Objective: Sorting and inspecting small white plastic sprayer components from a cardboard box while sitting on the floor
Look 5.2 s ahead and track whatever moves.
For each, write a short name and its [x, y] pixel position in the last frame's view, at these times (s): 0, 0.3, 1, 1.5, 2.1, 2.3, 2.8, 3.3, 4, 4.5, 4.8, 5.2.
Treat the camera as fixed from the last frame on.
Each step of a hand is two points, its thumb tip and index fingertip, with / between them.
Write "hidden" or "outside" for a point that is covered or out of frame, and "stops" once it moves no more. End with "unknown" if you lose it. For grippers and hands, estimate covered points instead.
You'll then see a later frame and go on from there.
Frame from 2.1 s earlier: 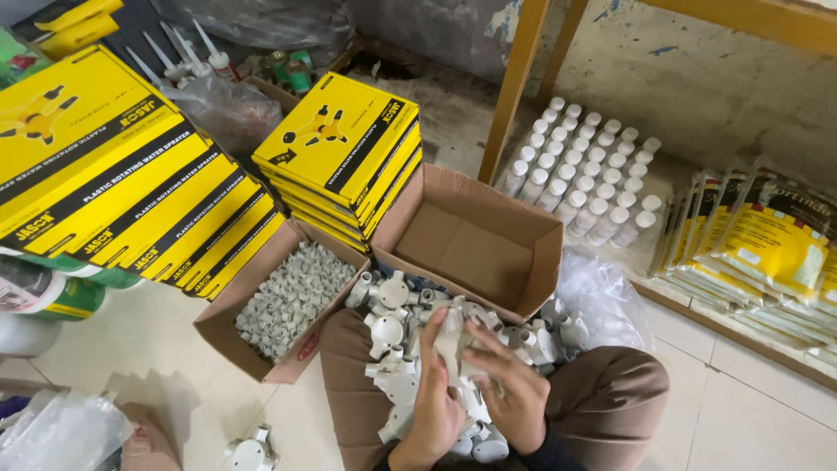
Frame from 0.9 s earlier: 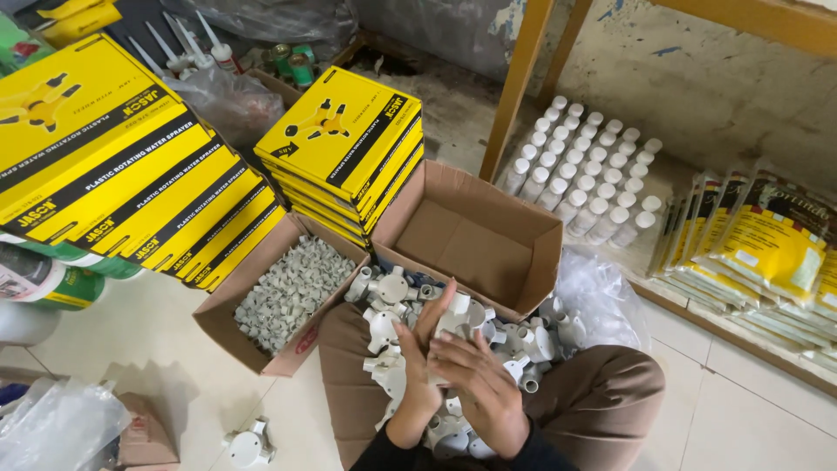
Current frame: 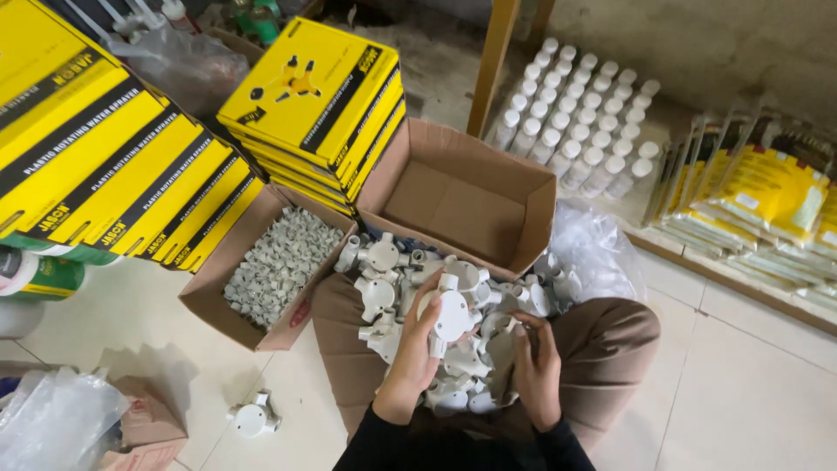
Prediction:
white round junction box: [447, 315] [493, 362] [460, 259] [405, 220] [392, 213] [392, 213] [392, 213] [392, 213] hidden hidden hidden hidden
white round junction box: hidden hidden hidden [459, 268] [459, 268] [459, 268] [460, 276] [453, 217] [393, 214] stops
beige wiping rag: [504, 356] [500, 411] [513, 390] stops
left hand: [437, 300]/[445, 273] [475, 337]/[491, 334] [424, 243]/[432, 235] [390, 220]/[350, 205] [403, 240]/[365, 216] [435, 268]/[428, 257] [459, 278]/[442, 265] [402, 220]/[361, 210] [398, 227]/[350, 210] [394, 227]/[343, 216] [444, 276]/[436, 269] [455, 307]/[452, 281]
right hand: [523, 329]/[514, 318] [526, 391]/[524, 366] [486, 265]/[484, 253] [418, 218]/[419, 217] [436, 209]/[433, 210] [484, 240]/[473, 243] [475, 294]/[477, 285] [472, 225]/[469, 237] [393, 220]/[413, 227] [453, 224]/[452, 229] [479, 287]/[487, 277] [465, 296]/[478, 284]

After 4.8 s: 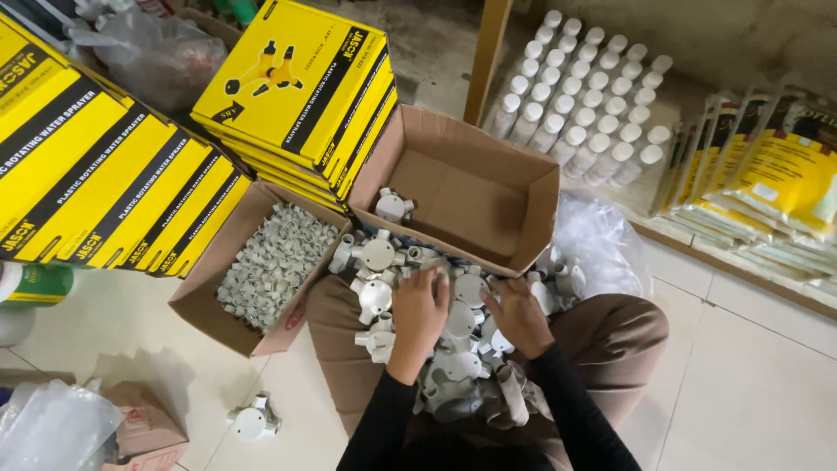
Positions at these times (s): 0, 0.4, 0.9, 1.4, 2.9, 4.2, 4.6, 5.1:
white round junction box: [468, 289] [465, 294] [463, 280] [439, 228] [419, 223] hidden hidden hidden
white round junction box: hidden hidden hidden hidden [466, 297] [423, 219] stops
left hand: [446, 282]/[437, 274] [458, 313]/[455, 286] [443, 306]/[454, 273] [412, 229]/[369, 210] [423, 273]/[408, 246] [411, 235]/[399, 204] [421, 265]/[416, 235] [426, 280]/[426, 256]
right hand: [482, 291]/[491, 279] [468, 298]/[482, 285] [462, 297]/[475, 294] [440, 224]/[446, 212] [466, 319]/[476, 279] [437, 224]/[416, 187] [454, 237]/[450, 231] [448, 287]/[451, 262]

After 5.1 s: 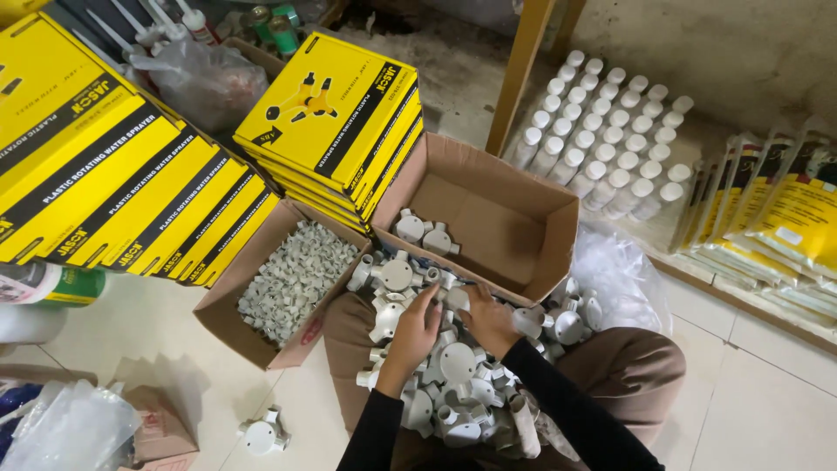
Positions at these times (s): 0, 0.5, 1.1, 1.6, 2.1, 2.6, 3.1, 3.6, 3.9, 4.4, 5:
white round junction box: [456, 301] [488, 241] [467, 272] [467, 260] stops
white round junction box: [456, 361] [456, 361] [456, 361] [456, 361] [454, 363] [450, 365] [502, 262] [498, 285] [497, 274] stops
white round junction box: hidden hidden hidden hidden hidden hidden hidden hidden hidden [517, 317] [499, 244]
wide open cardboard box: [477, 218] [477, 220] [479, 216] [478, 216] [475, 215] [475, 215] [476, 208] [478, 200] [477, 205] stops
left hand: [439, 307]/[440, 283] [432, 250]/[380, 236] [429, 258]/[384, 240] [428, 260]/[378, 236] [446, 252]/[394, 237] [447, 254]/[392, 240] [449, 250]/[398, 227] [452, 241]/[399, 218] [446, 248]/[398, 223] [446, 258]/[392, 237] [441, 254]/[393, 231]
right hand: [460, 314]/[465, 289] [497, 243]/[504, 228] [471, 252]/[473, 260] [471, 248]/[471, 242] [447, 373]/[457, 341] [449, 368]/[454, 345] [496, 260]/[499, 245] [488, 262]/[490, 257] [482, 239]/[485, 239] [510, 370]/[501, 336] [500, 239]/[506, 227]

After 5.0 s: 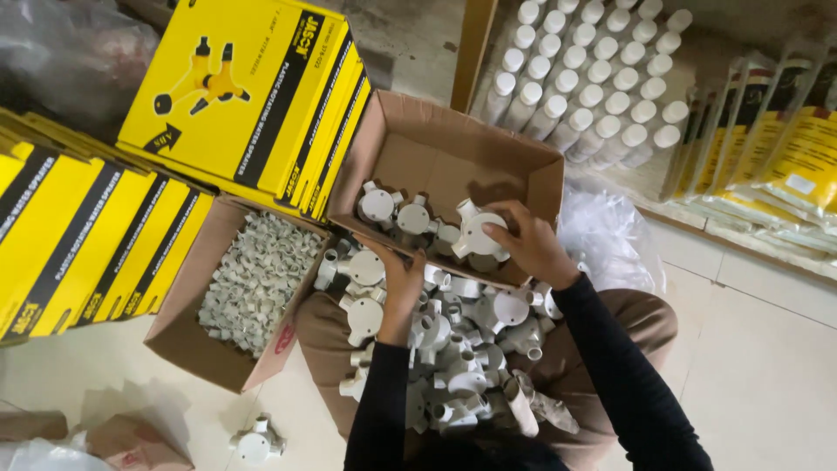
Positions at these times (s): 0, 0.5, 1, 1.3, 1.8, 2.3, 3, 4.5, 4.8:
white round junction box: [483, 233] [452, 241] [444, 230] stops
white round junction box: [510, 307] [510, 307] [510, 307] [510, 307] [505, 303] [484, 239] [484, 248] stops
white round junction box: hidden hidden hidden hidden hidden hidden hidden [486, 194] [489, 211]
left hand: [418, 247]/[359, 226] [424, 249]/[365, 219] [418, 244]/[365, 222] [417, 245]/[357, 226] [421, 246]/[359, 226] [418, 245]/[356, 223] [422, 235]/[375, 209] [415, 244]/[361, 220] [413, 242]/[357, 218]
right hand: [484, 227]/[489, 208] [447, 229]/[459, 235] [481, 232]/[486, 236] [502, 303]/[507, 288] [516, 329]/[503, 287] [478, 263]/[482, 211] [477, 223]/[478, 219] [471, 191]/[484, 183] [479, 206]/[487, 214]

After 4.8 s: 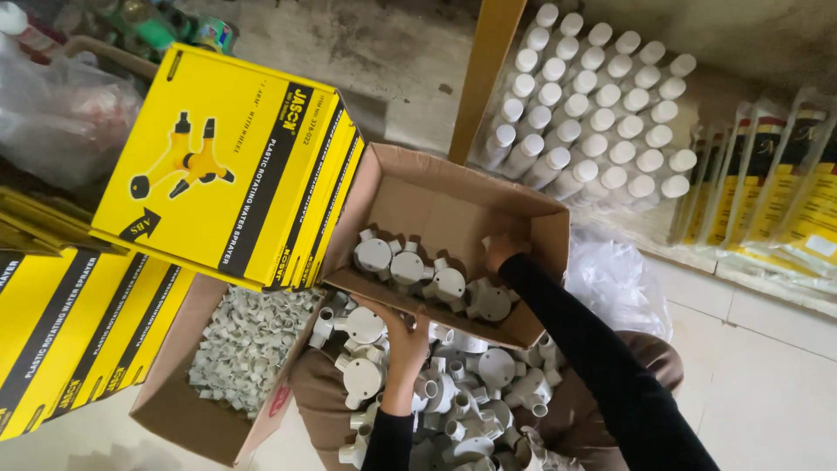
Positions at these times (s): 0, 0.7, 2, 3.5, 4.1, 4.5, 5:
white round junction box: hidden hidden hidden [526, 335] [494, 296] [488, 288] [488, 288]
left hand: [421, 304]/[360, 280] [420, 304]/[357, 286] [420, 297]/[373, 272] [520, 325]/[502, 296] [478, 288]/[470, 270] [468, 317]/[468, 304] [490, 357]/[480, 337]
right hand: [484, 248]/[493, 255] [586, 297]/[596, 295] [483, 271]/[494, 246] [550, 310]/[540, 290] [505, 268]/[506, 262] [543, 305]/[543, 308] [510, 353]/[512, 342]

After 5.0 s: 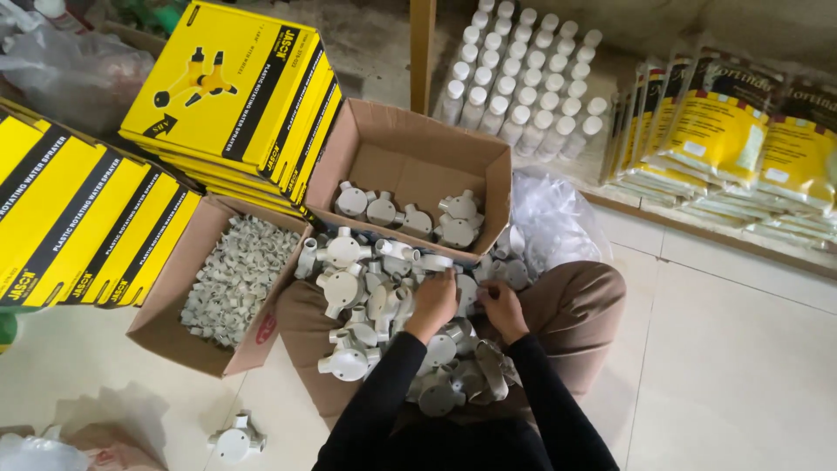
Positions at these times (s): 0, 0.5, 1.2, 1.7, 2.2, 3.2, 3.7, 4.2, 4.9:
white round junction box: [463, 292] [475, 249] [458, 181] [458, 180] [458, 177] [457, 181] [466, 184] [461, 175] [461, 175]
left hand: [459, 292]/[450, 275] [465, 252]/[463, 224] [453, 172]/[454, 163] [455, 172]/[455, 164] [462, 166]/[451, 166] [461, 162]/[453, 161] [466, 170]/[456, 165] [442, 173]/[445, 166] [432, 357]/[428, 328]
right hand: [478, 291]/[480, 285] [501, 243]/[503, 243] [470, 179]/[468, 159] [470, 183]/[464, 164] [468, 175]/[455, 156] [470, 192]/[468, 164] [471, 209]/[471, 209] [482, 199]/[463, 187] [461, 343]/[463, 318]

